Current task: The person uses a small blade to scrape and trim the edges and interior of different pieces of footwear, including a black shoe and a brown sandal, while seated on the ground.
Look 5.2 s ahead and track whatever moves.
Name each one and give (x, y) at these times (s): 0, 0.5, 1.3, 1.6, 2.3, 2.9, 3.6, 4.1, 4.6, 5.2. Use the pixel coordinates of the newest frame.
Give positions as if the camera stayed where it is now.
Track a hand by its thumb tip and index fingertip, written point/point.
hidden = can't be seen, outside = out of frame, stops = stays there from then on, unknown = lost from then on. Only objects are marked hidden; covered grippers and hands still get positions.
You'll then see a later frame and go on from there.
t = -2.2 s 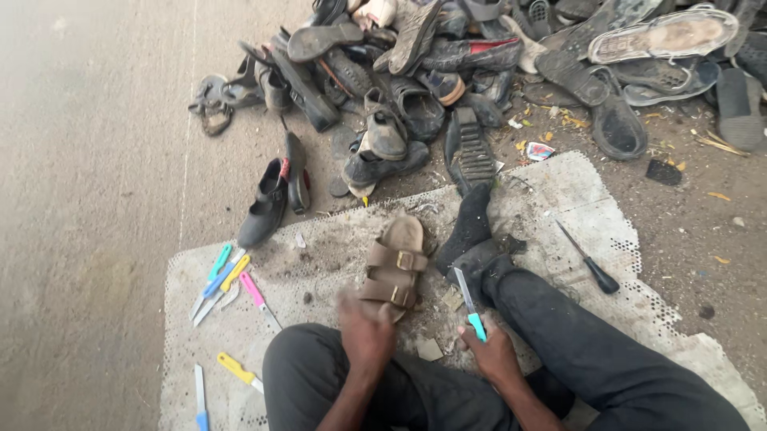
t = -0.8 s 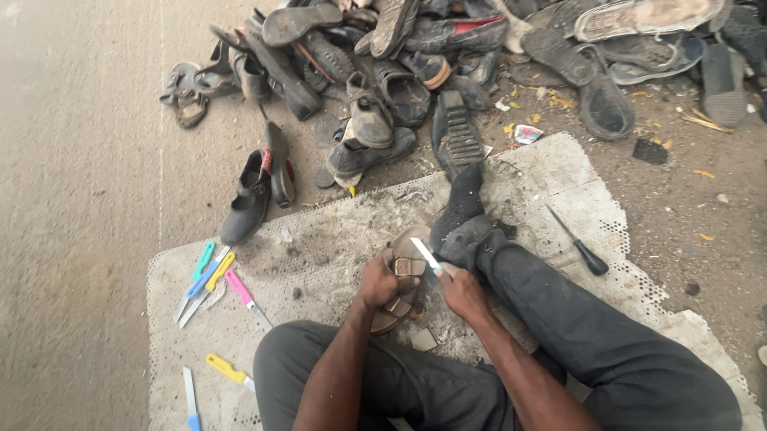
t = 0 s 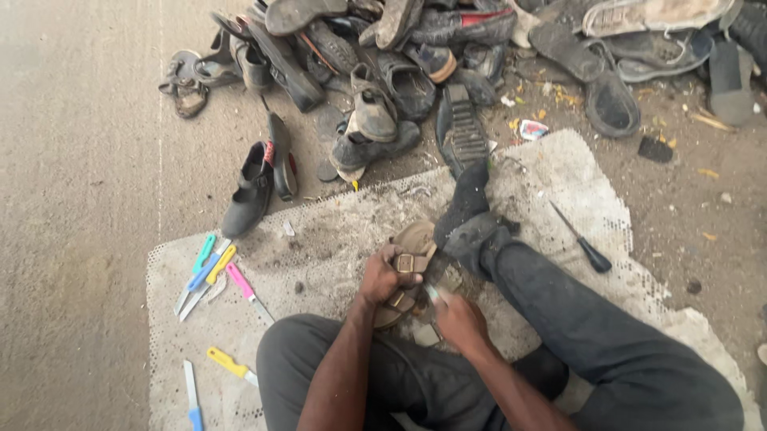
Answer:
brown sandal: (403, 274) (399, 270) (395, 286) (393, 287) (395, 276) (399, 267) (409, 270) (396, 276) (425, 292) (448, 302)
teal-handled knife: (433, 295) (423, 308) (417, 257) (401, 249) (396, 300) (371, 294) (454, 286) (479, 304) (503, 321) (535, 301)
brown buckled sandal straps: (405, 275) (398, 271) (365, 257) (361, 256) (353, 258) (339, 271) (389, 280) hidden hidden hidden
left hand: (417, 276)/(406, 254) (415, 270)/(406, 252) (335, 231)/(349, 231) (335, 233)/(348, 233) (328, 237)/(335, 237) (299, 241)/(301, 238) (352, 247)/(387, 248) (382, 271)/(366, 272) (414, 296)/(421, 305) (398, 270)/(397, 245)
right hand: (435, 294)/(436, 293) (424, 311)/(425, 312) (424, 265)/(419, 252) (406, 255)/(409, 246) (401, 311)/(398, 296) (384, 305)/(375, 286) (449, 300)/(444, 292) (570, 270)/(576, 285) (480, 321)/(474, 326) (503, 311)/(518, 312)

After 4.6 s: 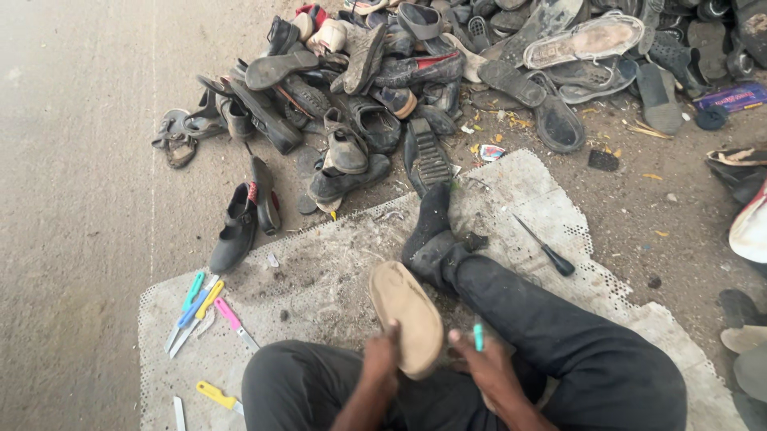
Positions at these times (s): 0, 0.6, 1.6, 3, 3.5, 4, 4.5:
brown sandal: (406, 317) (425, 320) (431, 331) (401, 321) (398, 325) (393, 338) (392, 338)
teal-handled knife: (478, 336) (505, 314) (505, 295) (485, 330) (463, 326) (388, 309) (414, 332)
left hand: (395, 321)/(404, 331) (376, 292)/(374, 270) (382, 303)/(383, 301) (339, 292)/(350, 285) (359, 271)/(364, 294) (347, 262)/(376, 278) (340, 263)/(373, 276)
right hand: (456, 337)/(453, 344) (477, 326)/(491, 327) (481, 319)/(501, 317) (450, 363)/(479, 347) (447, 325)/(460, 347) (396, 314)/(396, 304) (426, 338)/(420, 323)

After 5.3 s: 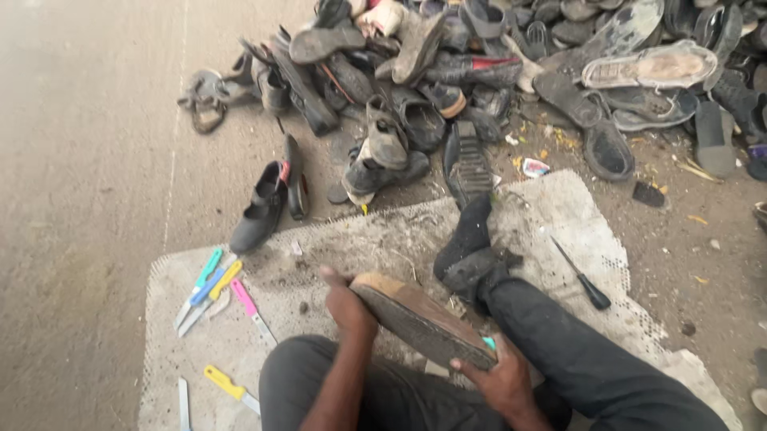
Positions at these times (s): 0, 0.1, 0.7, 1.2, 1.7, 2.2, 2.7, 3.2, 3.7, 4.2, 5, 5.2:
teal-handled knife: (488, 341) (492, 330) (500, 365) (464, 333) (429, 296) (446, 335) (455, 330) (430, 306) (426, 329) (435, 332) (430, 315) (442, 346)
left hand: (323, 271)/(356, 275) (345, 274)/(370, 281) (378, 290)/(377, 269) (400, 250)/(396, 241) (404, 262)/(398, 253) (405, 260)/(402, 253) (406, 271)/(404, 253) (405, 299)/(401, 281) stops
right hand: (454, 363)/(482, 343) (457, 350)/(479, 339) (470, 384)/(498, 358) (471, 343)/(471, 333) (435, 307)/(427, 281) (459, 366)/(449, 327) (456, 341)/(455, 313) (439, 326)/(431, 295) (438, 354)/(426, 316) (443, 359)/(436, 321) (438, 336)/(432, 299) (451, 377)/(443, 333)

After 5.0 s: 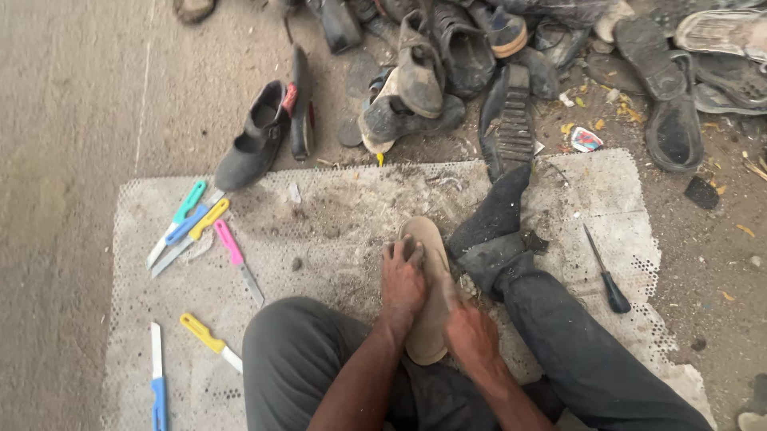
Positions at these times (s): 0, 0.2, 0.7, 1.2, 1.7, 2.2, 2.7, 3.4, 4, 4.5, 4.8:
teal-handled knife: (448, 291) (454, 324) (472, 380) (471, 346) (467, 347) (463, 360) (463, 356) (470, 353) (466, 341) (455, 337) (462, 344)
left hand: (418, 264)/(419, 247) (419, 262)/(422, 248) (435, 271)/(424, 249) (428, 285)/(428, 274) (442, 289)/(429, 276) (449, 295)/(429, 276) (444, 300)/(427, 270) (440, 292)/(429, 285) (438, 291)/(426, 287) (447, 294)/(445, 243) (457, 299)/(447, 241)
right hand: (454, 315)/(453, 274) (459, 358)/(458, 311) (475, 387)/(474, 355) (475, 360)/(474, 329) (474, 360)/(465, 331) (468, 373)/(463, 340) (464, 369)/(461, 339) (478, 359)/(467, 337) (470, 348)/(465, 321) (464, 355)/(458, 316) (463, 362)/(464, 328)

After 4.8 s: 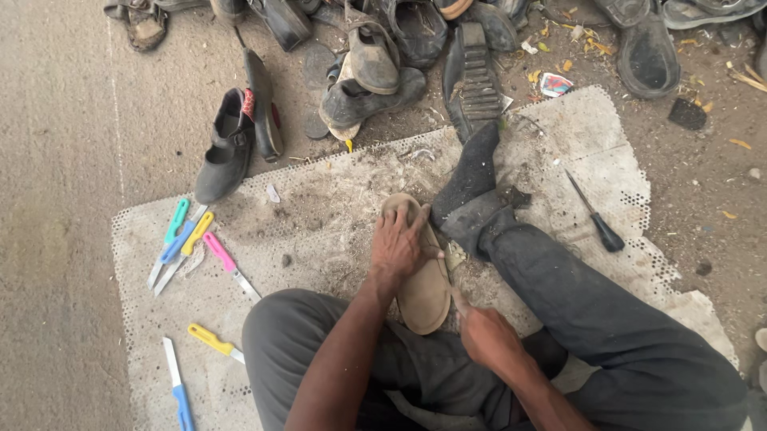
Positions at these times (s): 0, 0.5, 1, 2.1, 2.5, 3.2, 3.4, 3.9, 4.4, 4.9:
brown sandal: (416, 263) (416, 258) (413, 263) (404, 259) (404, 259) (399, 257) (398, 258) (396, 260) (391, 261) (370, 275)
teal-handled knife: (455, 299) (459, 303) (469, 315) (480, 330) (490, 343) (488, 328) (501, 330) (513, 336) (518, 346) (499, 333)
left hand: (447, 258)/(428, 203) (447, 263)/(427, 210) (446, 256)/(423, 213) (453, 261)/(433, 237) (451, 254)/(431, 234) (435, 296)/(454, 270) (442, 297)/(449, 273) (449, 295)/(449, 274) (452, 264)/(444, 254) (428, 239)/(415, 239)
right hand: (458, 316)/(456, 284) (460, 323)/(463, 294) (463, 321)/(463, 289) (467, 336)/(472, 303) (473, 335)/(467, 332) (470, 342)/(466, 310) (479, 333)/(474, 305) (472, 331)/(472, 299) (479, 330)/(485, 307) (422, 284)/(432, 253)

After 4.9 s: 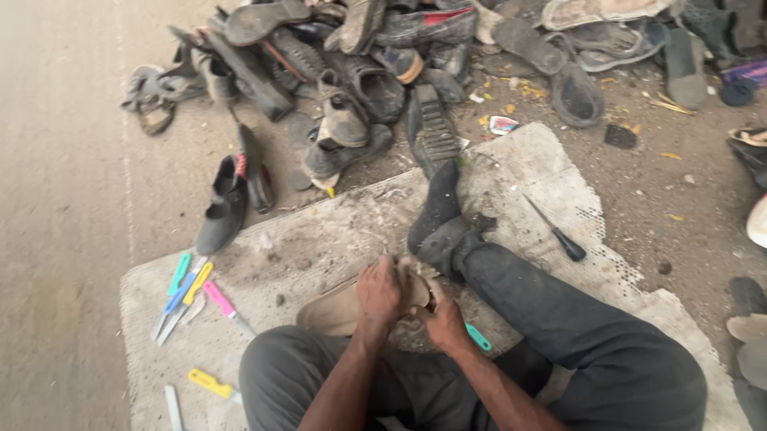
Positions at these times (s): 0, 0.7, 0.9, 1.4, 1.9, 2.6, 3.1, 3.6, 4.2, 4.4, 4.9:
brown sandal: (362, 304) (364, 310) (364, 315) (362, 313) (360, 315) (371, 315) stops
black-handled screwdriver: (556, 231) (556, 231) (556, 231) (556, 231) (556, 231) (557, 238) (440, 298) (424, 292) (407, 289) (402, 288) (389, 286)
left hand: (411, 265)/(400, 266) (404, 309)/(403, 291) (403, 308)/(402, 294) (409, 321)/(403, 307) (402, 319)/(395, 303) (398, 316)/(390, 299) (389, 306)/(384, 297) (393, 308)/(386, 297) stops
right hand: (412, 309)/(418, 280) (424, 287)/(430, 269) (396, 267)/(409, 284) (399, 259)/(410, 273) (400, 263)/(415, 281) (556, 250)/(563, 247) (439, 306)/(452, 297) (431, 294)/(447, 285) (390, 284)/(390, 279) (398, 293)/(396, 286) (395, 281)/(394, 276)

